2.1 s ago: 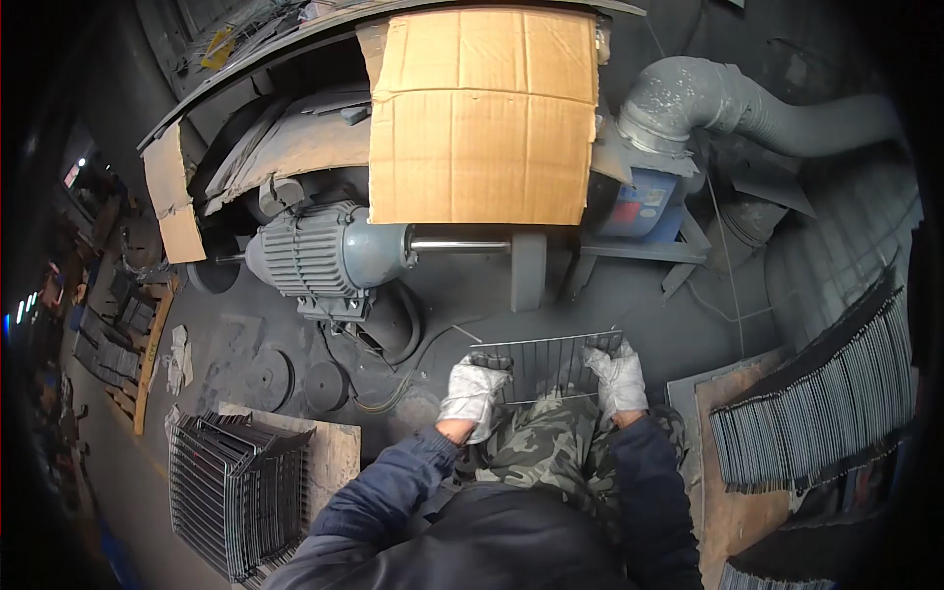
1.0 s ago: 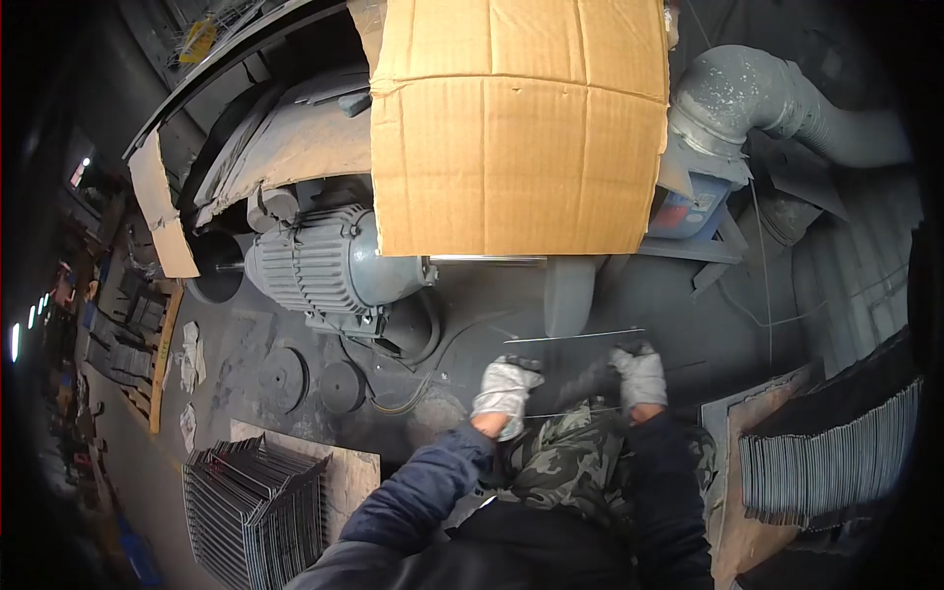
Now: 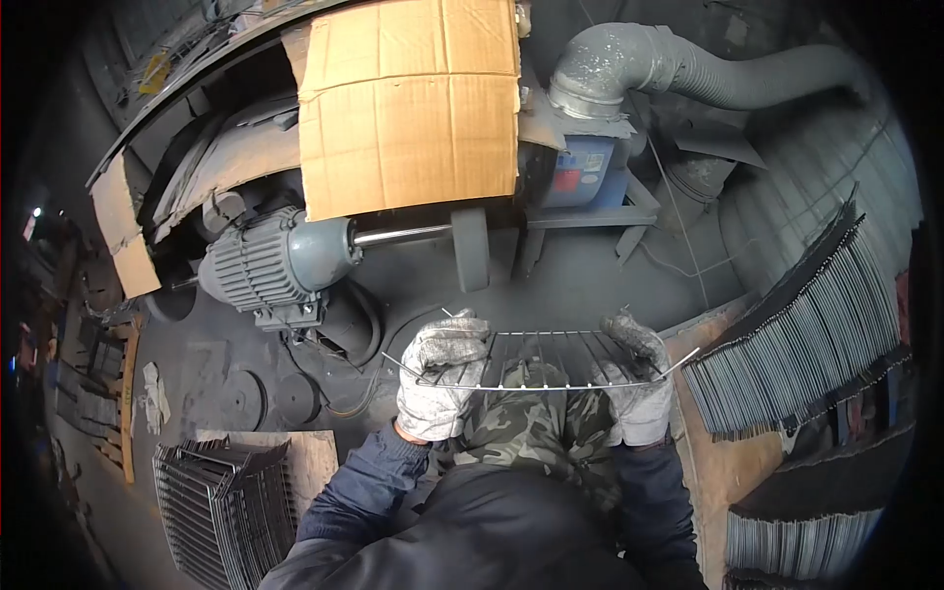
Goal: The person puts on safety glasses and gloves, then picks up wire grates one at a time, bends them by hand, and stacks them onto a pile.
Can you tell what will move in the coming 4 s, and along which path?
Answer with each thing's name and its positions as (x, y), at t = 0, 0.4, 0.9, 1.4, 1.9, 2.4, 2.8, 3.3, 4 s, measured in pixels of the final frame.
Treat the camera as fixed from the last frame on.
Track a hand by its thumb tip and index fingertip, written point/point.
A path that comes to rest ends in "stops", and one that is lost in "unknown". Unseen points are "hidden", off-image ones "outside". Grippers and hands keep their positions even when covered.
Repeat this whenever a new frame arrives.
metal wire grate: (543, 361) (529, 370) (503, 365) (447, 336) (442, 337) (675, 226) (885, 241) (891, 233) (892, 242)
left hand: (483, 360)/(480, 352) (468, 373)/(463, 363) (450, 369)/(439, 354) (410, 345)/(410, 349) (412, 341)/(410, 341) (476, 349)/(472, 337) (489, 376)/(489, 370) (477, 384)/(477, 380) (499, 395)/(495, 392)
right hand: (605, 365)/(620, 327) (584, 372)/(606, 341) (560, 357)/(572, 327) (480, 327)/(492, 317) (476, 326)/(489, 318) (743, 300)/(778, 265) unknown

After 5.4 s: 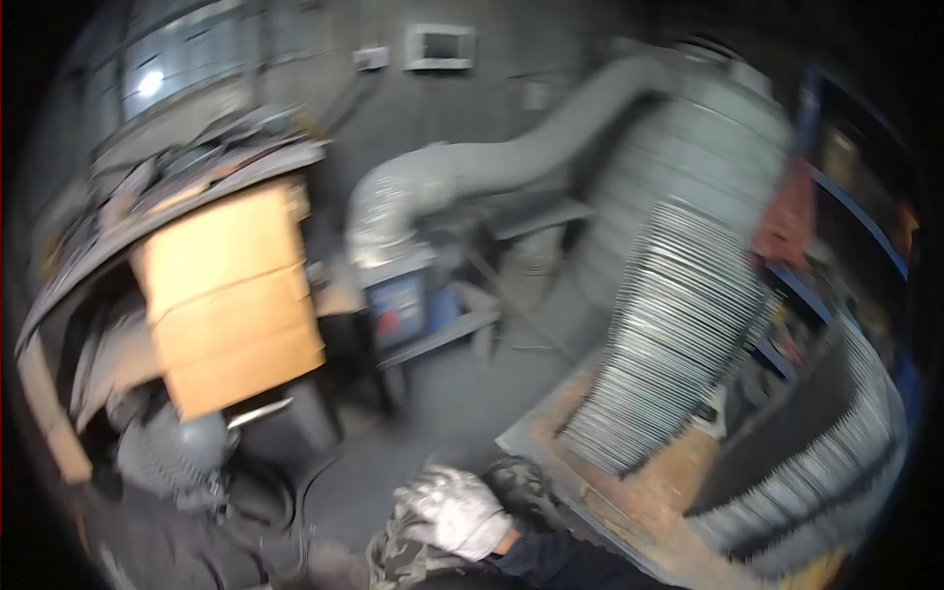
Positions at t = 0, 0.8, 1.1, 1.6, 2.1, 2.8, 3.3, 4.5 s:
metal wire grate: hidden hidden hidden outside (331, 523) (387, 467) (340, 489) (336, 487)
right hand: (411, 529)/(404, 490) (411, 557)/(397, 525) (421, 552)/(408, 520) (328, 575)/(303, 535) (368, 503)/(364, 491) (410, 439)/(420, 431) (357, 464)/(361, 459) (352, 460)/(359, 455)

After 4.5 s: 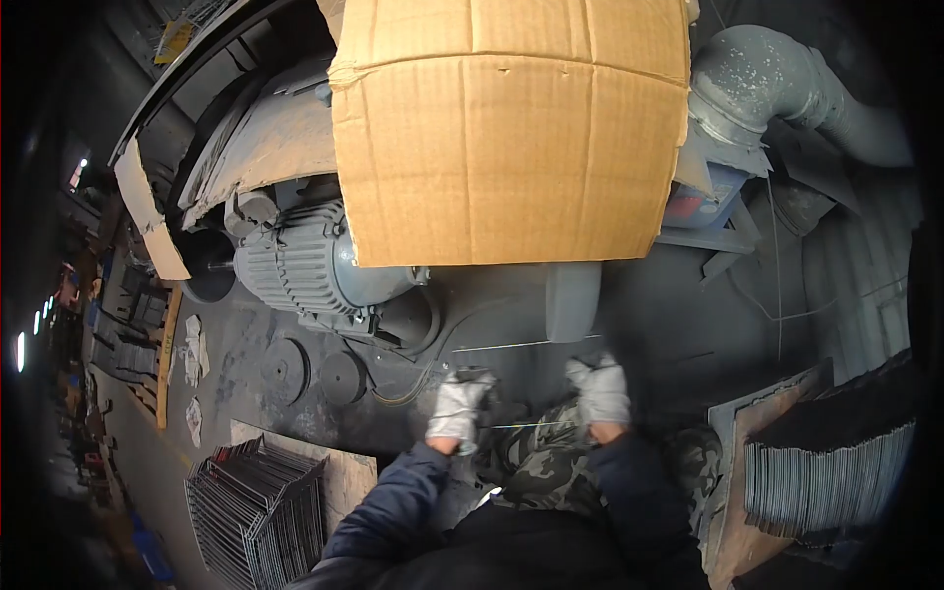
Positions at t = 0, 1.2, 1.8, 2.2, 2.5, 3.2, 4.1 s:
metal wire grate: (528, 385) (600, 398) (623, 389) (467, 406) (504, 449) (564, 475) (579, 468)
left hand: (493, 378)/(494, 384) (557, 376)/(567, 373) (568, 381)/(572, 374) (411, 409)/(430, 400) (449, 446)/(452, 435) (504, 475)/(502, 456) (526, 466)/(524, 462)
right hand: (569, 366)/(578, 360) (676, 409)/(652, 394) (686, 392)/(656, 389) (527, 406)/(518, 387) (562, 479)/(555, 443) (623, 475)/(629, 442) (666, 455)/(666, 421)

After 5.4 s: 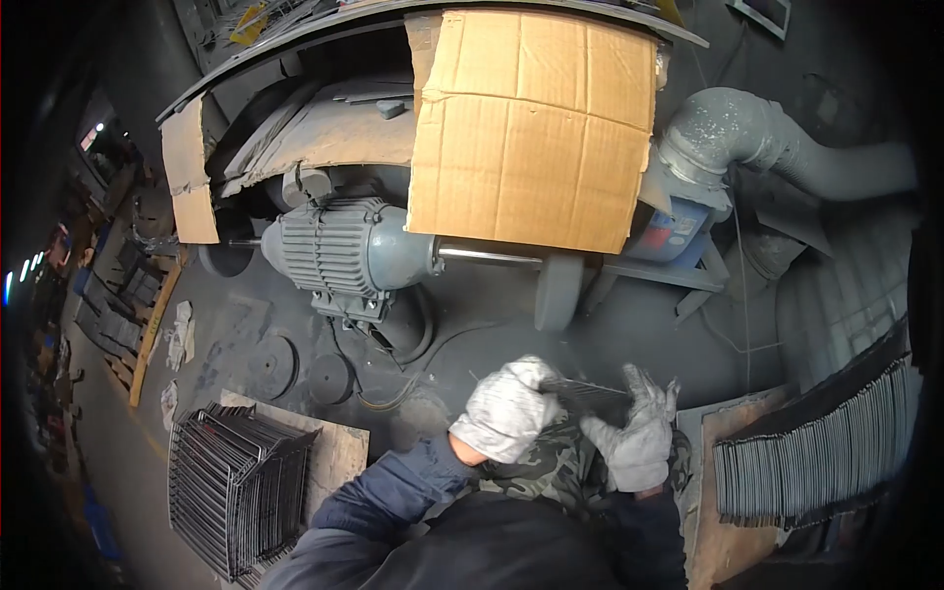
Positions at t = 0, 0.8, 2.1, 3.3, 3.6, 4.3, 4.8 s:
metal wire grate: (578, 401) (582, 383) (555, 372) (530, 384) (576, 398) (593, 377) (463, 400)
left hand: (552, 397)/(554, 386) (533, 392)/(536, 385) (522, 362)/(519, 364) (498, 382)/(495, 381) (537, 388)/(539, 388) (547, 351)/(552, 359) (415, 400)/(422, 395)
right hand: (601, 418)/(633, 373) (586, 437)/(576, 416) (592, 358)/(598, 354) (567, 365)/(571, 355) (622, 400)/(620, 380) (643, 361)/(612, 365) (513, 390)/(508, 373)

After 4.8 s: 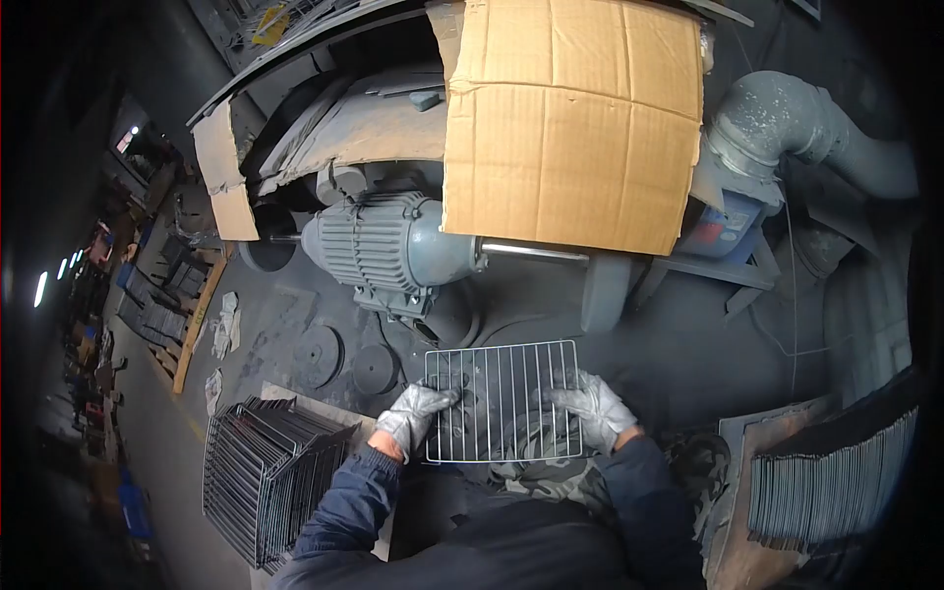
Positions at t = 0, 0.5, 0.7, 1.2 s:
metal wire grate: (503, 401) (602, 438) (603, 445) (573, 380)
left hand: (454, 399)/(462, 394) (550, 425)/(546, 409) (551, 438)/(546, 418) (533, 383)/(528, 384)
right hand: (553, 395)/(550, 376) (670, 448)/(678, 414) (685, 442)/(687, 414) (621, 378)/(628, 366)

